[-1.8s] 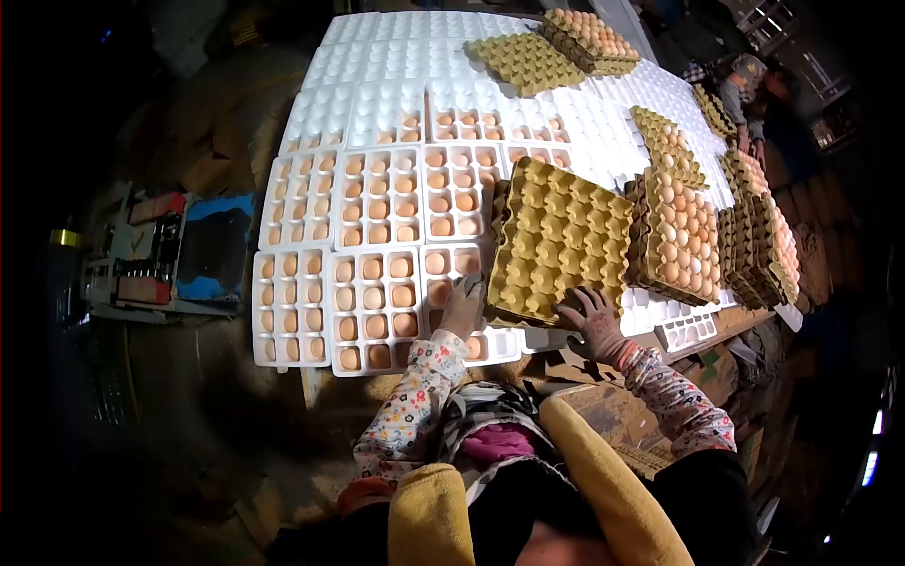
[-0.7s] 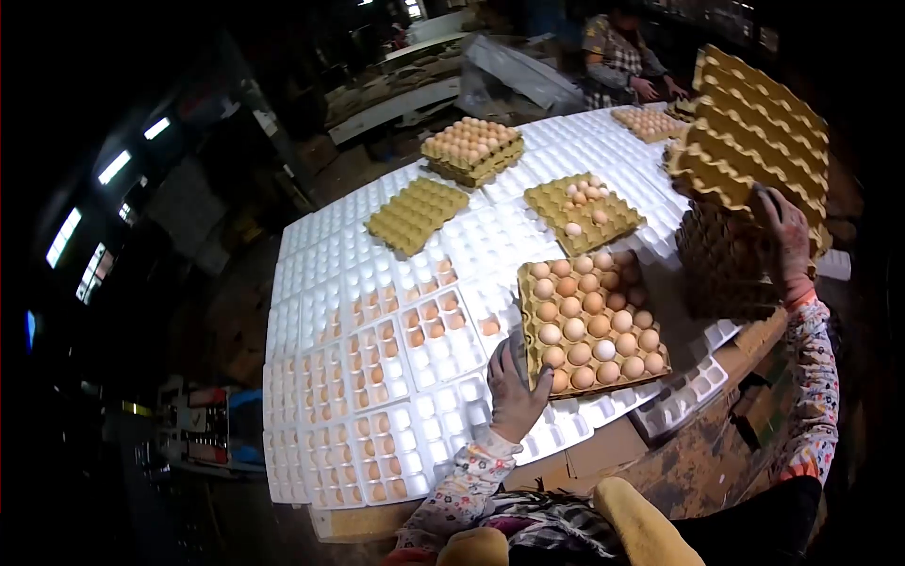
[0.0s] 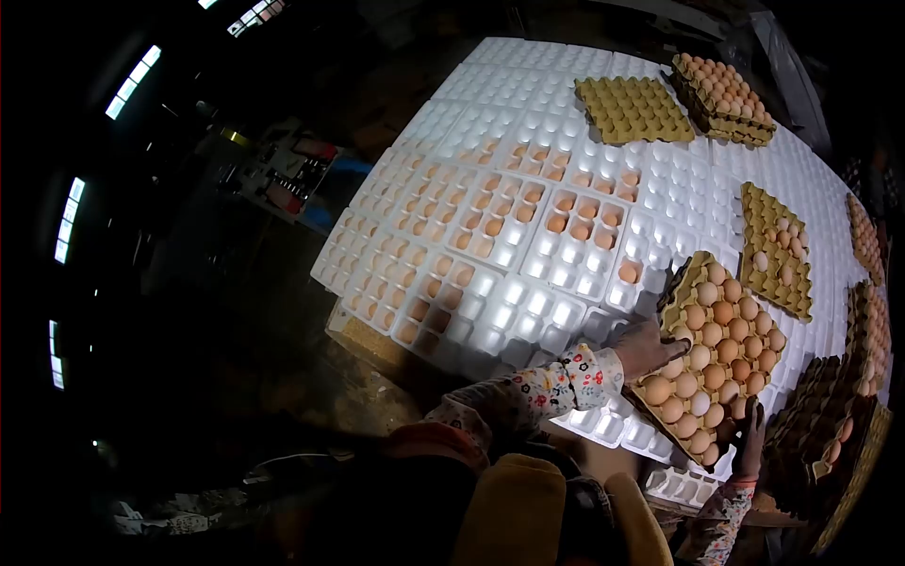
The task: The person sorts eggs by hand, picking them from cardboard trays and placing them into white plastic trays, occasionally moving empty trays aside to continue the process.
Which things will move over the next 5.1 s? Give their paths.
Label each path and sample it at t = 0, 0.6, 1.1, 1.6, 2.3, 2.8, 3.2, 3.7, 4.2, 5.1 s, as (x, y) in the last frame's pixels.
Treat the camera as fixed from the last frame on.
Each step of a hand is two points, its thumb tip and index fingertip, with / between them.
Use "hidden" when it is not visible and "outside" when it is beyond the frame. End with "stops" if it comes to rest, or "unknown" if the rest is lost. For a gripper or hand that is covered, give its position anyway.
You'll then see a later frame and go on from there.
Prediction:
cardboard egg tray: (711, 357) (677, 336) (437, 267) (407, 264) stops
handful of eggs: hidden hidden hidden hidden (316, 262) (323, 233) (382, 151) (458, 119) (412, 127) hidden
handful of eggs: hidden hidden hidden hidden (362, 280) (368, 254) (422, 184) (486, 123) hidden hidden
left hand: (682, 347)/(657, 323) (588, 315)/(585, 308) (346, 262)/(351, 262) (325, 291)/(324, 269) (333, 277)/(340, 261) (336, 224)/(351, 231) (392, 160)/(402, 152) (471, 115)/(474, 106) (371, 218)/(378, 199) (356, 226)/(366, 212)
right hand: (742, 423)/(750, 398) (733, 408)/(736, 391) (449, 277)/(456, 271) (391, 285)/(413, 275) (356, 288)/(365, 276) (363, 258)/(371, 249) (416, 179)/(427, 178) (479, 118)/(486, 111) (380, 205)/(384, 189) (366, 220)/(378, 209)

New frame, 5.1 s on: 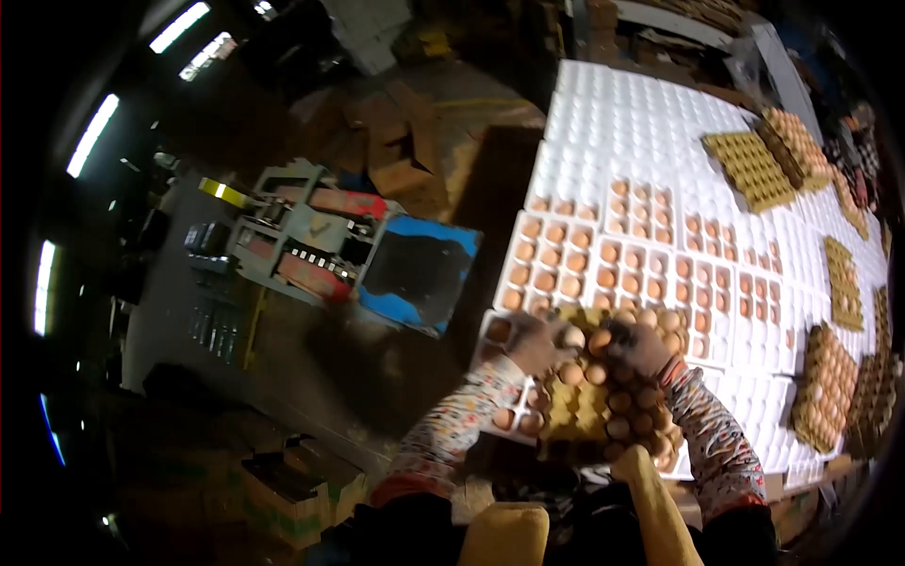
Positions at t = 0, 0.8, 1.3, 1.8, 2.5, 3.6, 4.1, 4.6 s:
handful of eggs: (566, 338) (560, 197) (548, 168) (580, 188) hidden hidden hidden hidden
handful of eggs: (605, 340) (610, 238) (569, 160) hidden hidden hidden hidden hidden
handful of eggs: hidden hidden hidden hidden (621, 316) (618, 331) (633, 345) (733, 339)
handful of eggs: hidden hidden hidden hidden (676, 325) (676, 341) (662, 338) (752, 351)
left hand: (569, 354)/(564, 327) (567, 207)/(555, 200) (558, 164)/(553, 152) (638, 317)/(644, 292) (633, 316)/(622, 304) (617, 312)/(625, 324) (623, 315)/(647, 329) (728, 349)/(733, 333)
right hand: (608, 351)/(608, 329) (610, 245)/(613, 234) (565, 158)/(563, 152) (687, 308)/(687, 289) (690, 317)/(681, 312) (681, 348)/(676, 326) (651, 360)/(655, 344) (752, 366)/(751, 344)

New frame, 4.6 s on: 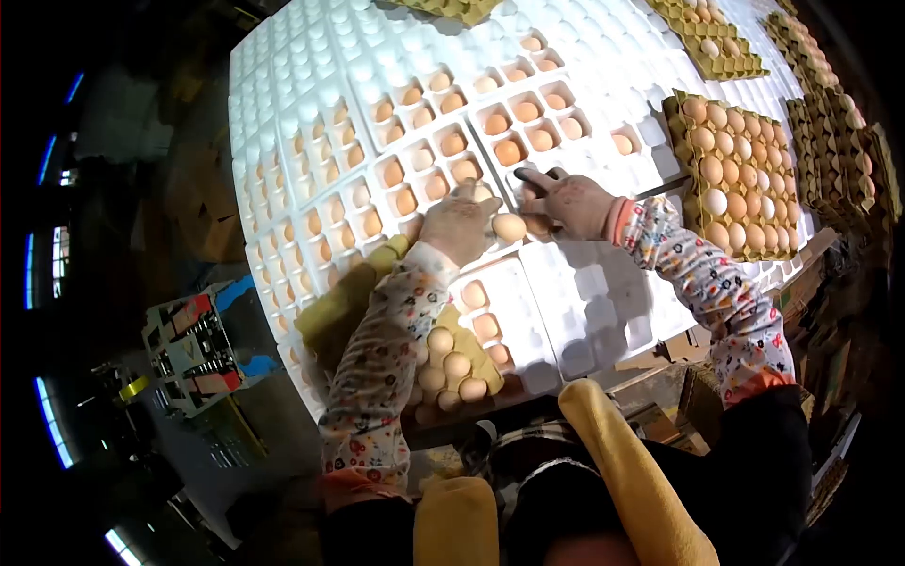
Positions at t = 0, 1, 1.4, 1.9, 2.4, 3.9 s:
handful of eggs: hidden hidden (347, 367) (358, 380) (405, 357) (561, 200)
handful of eggs: hidden hidden (408, 323) (395, 335) (445, 338) (620, 172)
left hand: (489, 235)/(492, 206) (387, 355)/(377, 330) (344, 362)/(347, 348) (355, 379)/(355, 351) (416, 370)/(400, 341) (576, 189)/(572, 182)
right hand: (550, 231)/(528, 205) (452, 289)/(433, 247) (421, 336)/(398, 306) (398, 341)/(386, 318) (444, 358)/(434, 331) (617, 172)/(617, 131)

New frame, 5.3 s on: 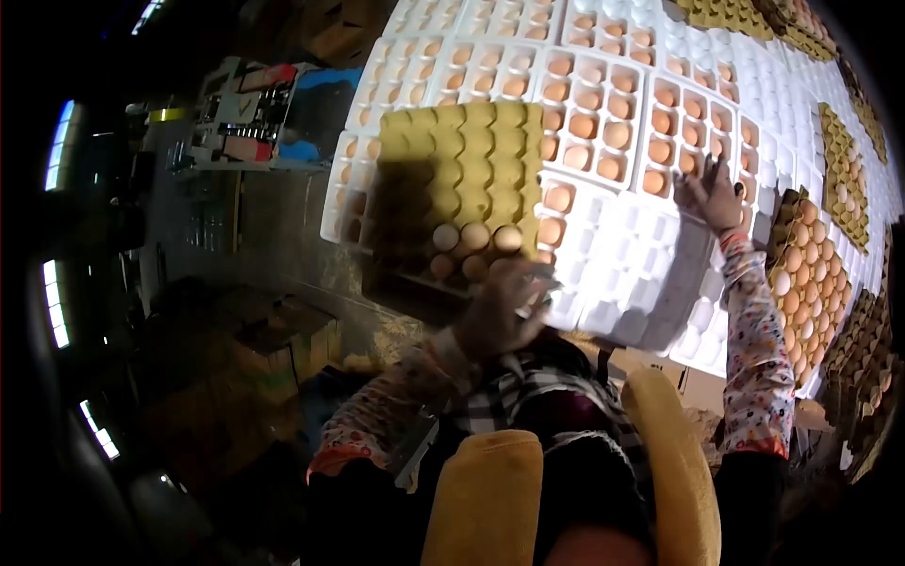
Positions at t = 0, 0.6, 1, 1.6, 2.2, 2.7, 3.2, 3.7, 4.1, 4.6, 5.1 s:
cardboard egg tray: (455, 198) (455, 198) (455, 198) (455, 198) (455, 198) (455, 198) (455, 198) (460, 180) (461, 187) (469, 161) (558, 75)
handful of eggs: (447, 238) (405, 212) (392, 216) (425, 263) (475, 266) (596, 239) hidden hidden hidden hidden hidden
handful of eggs: (502, 243) (485, 243) (467, 240) (511, 288) (588, 332) (636, 248) (638, 239) (640, 231) (640, 231) (640, 231) hidden
left hand: (547, 302)/(554, 279) (386, 196)/(414, 186) (378, 197)/(411, 190) (429, 278)/(432, 253) (474, 278)/(481, 247) (595, 259)/(608, 233) (766, 257)/(762, 231) (608, 152)/(606, 139) (552, 218)/(525, 176) (538, 215)/(496, 152) (769, 332)/(797, 311)
right hand: (685, 182)/(715, 153) (504, 240)/(503, 218) (475, 249)/(475, 212) (523, 259)/(500, 252) (595, 343)/(592, 304) (645, 265)/(640, 226) (832, 235)/(823, 225) (853, 232)/(849, 222) (761, 317)/(787, 296) (688, 398)/(716, 381) (776, 345)/(794, 322)

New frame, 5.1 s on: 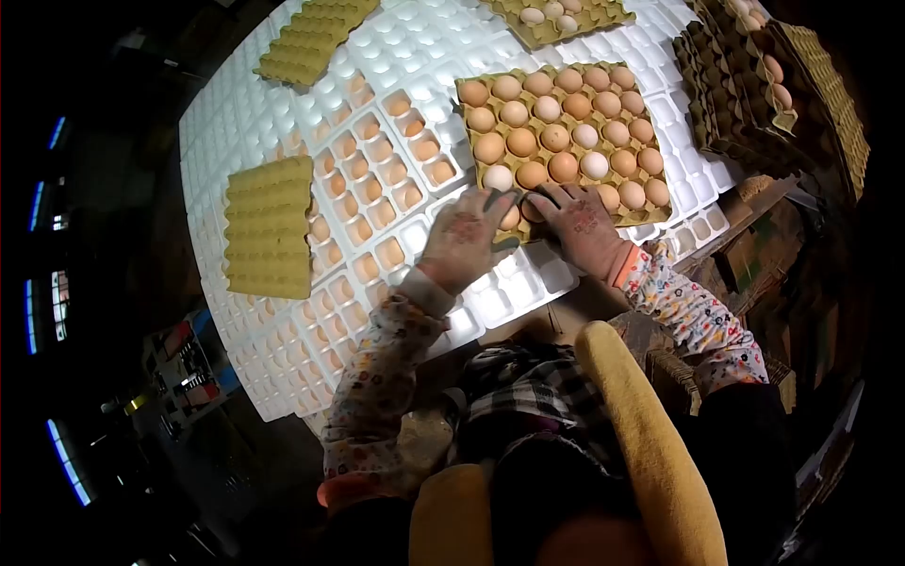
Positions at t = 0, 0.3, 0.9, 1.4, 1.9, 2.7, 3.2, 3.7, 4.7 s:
handful of eggs: (505, 215) (451, 196) (455, 155) (353, 286) (397, 314) hidden hidden hidden hidden
handful of eggs: (539, 207) (587, 160) (565, 130) (512, 155) (410, 268) hidden hidden hidden hidden
handful of eggs: hidden hidden hidden hidden hidden (574, 201) (553, 169) (548, 126) (400, 360)
handful of eggs: hidden hidden hidden hidden hidden hidden (633, 150) (640, 142) (460, 344)
left hand: (506, 236)/(503, 191) (471, 201)/(460, 179) (492, 169)/(468, 131) (351, 272)/(363, 263) (419, 329)/(413, 301) (495, 231)/(468, 194) (574, 171)/(549, 152) (560, 149)/(555, 111) (411, 362)/(384, 353)
right hand: (545, 228)/(534, 191) (585, 151)/(570, 147) (557, 126)/(538, 119) (510, 172)/(508, 141) (413, 280)/(403, 255) (628, 212)/(632, 178) (629, 158)/(624, 150) (644, 132)/(626, 132) (459, 358)/(451, 328)

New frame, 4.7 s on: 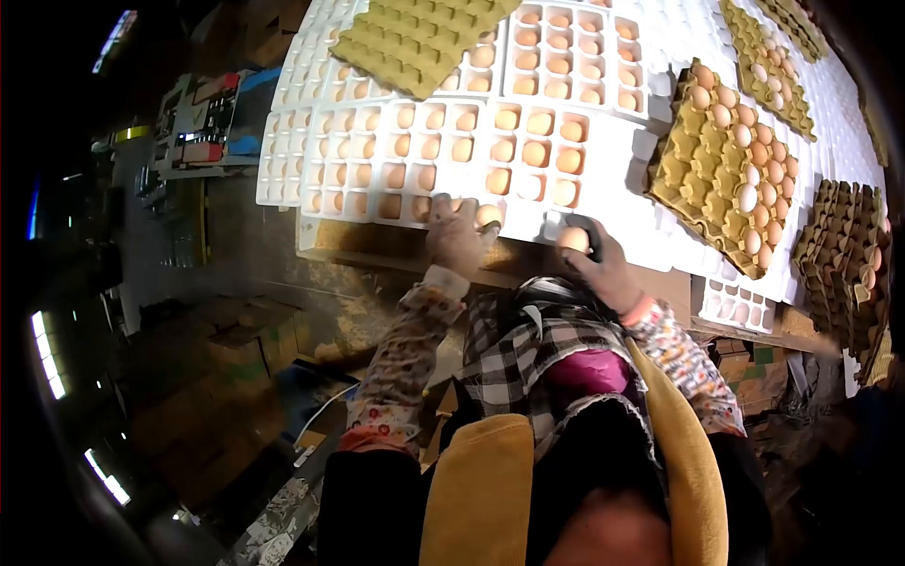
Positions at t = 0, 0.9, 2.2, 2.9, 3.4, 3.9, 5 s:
handful of eggs: hidden hidden (756, 97) (717, 60) (713, 53) (694, 110) (629, 213)
handful of eggs: hidden hidden (806, 162) (800, 155) (779, 117) (729, 110) (643, 242)
left hand: (491, 228)/(470, 201) (729, 173)/(736, 142) (790, 84)/(786, 68) (727, 56)/(719, 56) (729, 71)/(715, 62) (683, 80)/(686, 92) (624, 242)/(637, 209)
right hand: (565, 252)/(572, 222) (758, 212)/(767, 186) (819, 136)/(812, 125) (798, 136)/(793, 124) (782, 118)/(770, 107) (726, 126)/(731, 106) (632, 246)/(665, 226)

